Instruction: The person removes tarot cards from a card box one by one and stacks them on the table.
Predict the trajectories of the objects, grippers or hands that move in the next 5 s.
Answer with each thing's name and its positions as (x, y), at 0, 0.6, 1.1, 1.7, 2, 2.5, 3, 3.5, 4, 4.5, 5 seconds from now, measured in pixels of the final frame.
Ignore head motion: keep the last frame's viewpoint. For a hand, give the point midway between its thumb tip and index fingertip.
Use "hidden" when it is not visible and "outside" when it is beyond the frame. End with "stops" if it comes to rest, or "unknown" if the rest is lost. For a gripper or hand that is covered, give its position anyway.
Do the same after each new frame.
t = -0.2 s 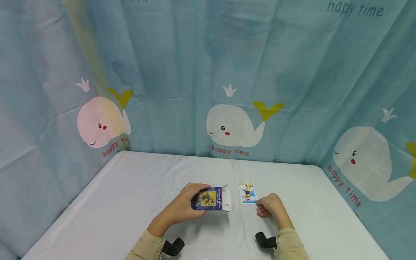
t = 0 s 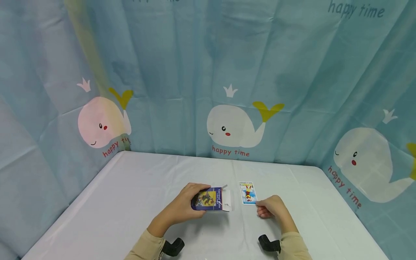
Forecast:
right hand: (254, 209) (252, 195) (238, 195) (230, 197) (226, 198) (225, 199) (225, 200) (228, 197) (236, 194) (243, 194) (246, 197)

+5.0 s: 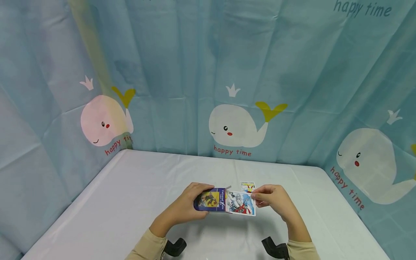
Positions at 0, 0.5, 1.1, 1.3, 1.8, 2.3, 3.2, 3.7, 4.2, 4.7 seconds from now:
tarot card with knight on horse: (240, 204) (242, 205) (242, 209) (243, 210) (250, 192) (251, 184) (250, 190) stops
right hand: (248, 197) (251, 200) (252, 211) (254, 212) (261, 201) (259, 197) (256, 203) (257, 204) stops

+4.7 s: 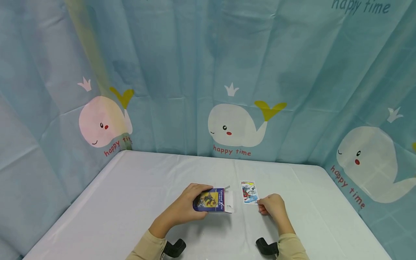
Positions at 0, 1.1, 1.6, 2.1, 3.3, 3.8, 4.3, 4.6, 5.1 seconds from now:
light blue tarot card: hidden hidden hidden hidden (231, 203) (234, 204) (238, 205) (240, 204) (242, 207)
right hand: (257, 206) (238, 194) (231, 199) (227, 200) (227, 201) (234, 198) (243, 197) (249, 197) (253, 205)

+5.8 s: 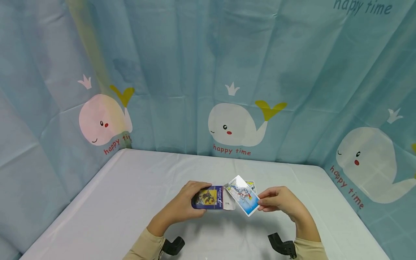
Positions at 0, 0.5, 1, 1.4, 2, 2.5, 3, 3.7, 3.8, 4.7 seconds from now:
light blue tarot card: (243, 195) (250, 183) (251, 183) (249, 187) stops
right hand: (254, 203) (259, 194) (256, 196) (254, 199) (254, 201) (256, 203) (256, 204) (257, 205) (257, 205) (247, 196)

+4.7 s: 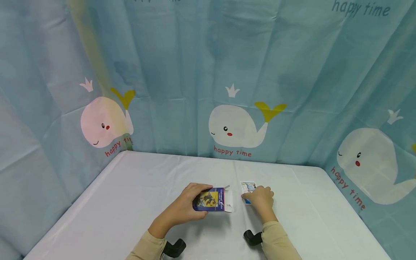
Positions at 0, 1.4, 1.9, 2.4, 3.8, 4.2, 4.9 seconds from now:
right hand: (248, 197) (247, 195) (246, 194) (246, 184) (227, 198) stops

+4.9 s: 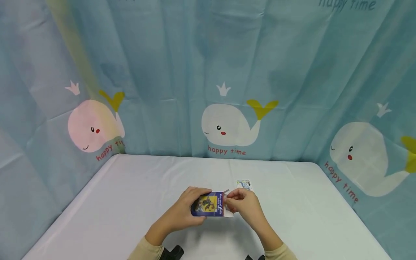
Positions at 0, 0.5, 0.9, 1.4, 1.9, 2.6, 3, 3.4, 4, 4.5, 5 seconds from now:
red and yellow tarot card: hidden hidden (226, 204) (229, 203) (231, 202) (233, 201) (234, 202) (235, 203) (237, 203) (237, 207) (242, 199)
right hand: (221, 201) (222, 202) (222, 201) (226, 198) (232, 195) (238, 193) (241, 194) (243, 195) (246, 197) (247, 206) (254, 204)

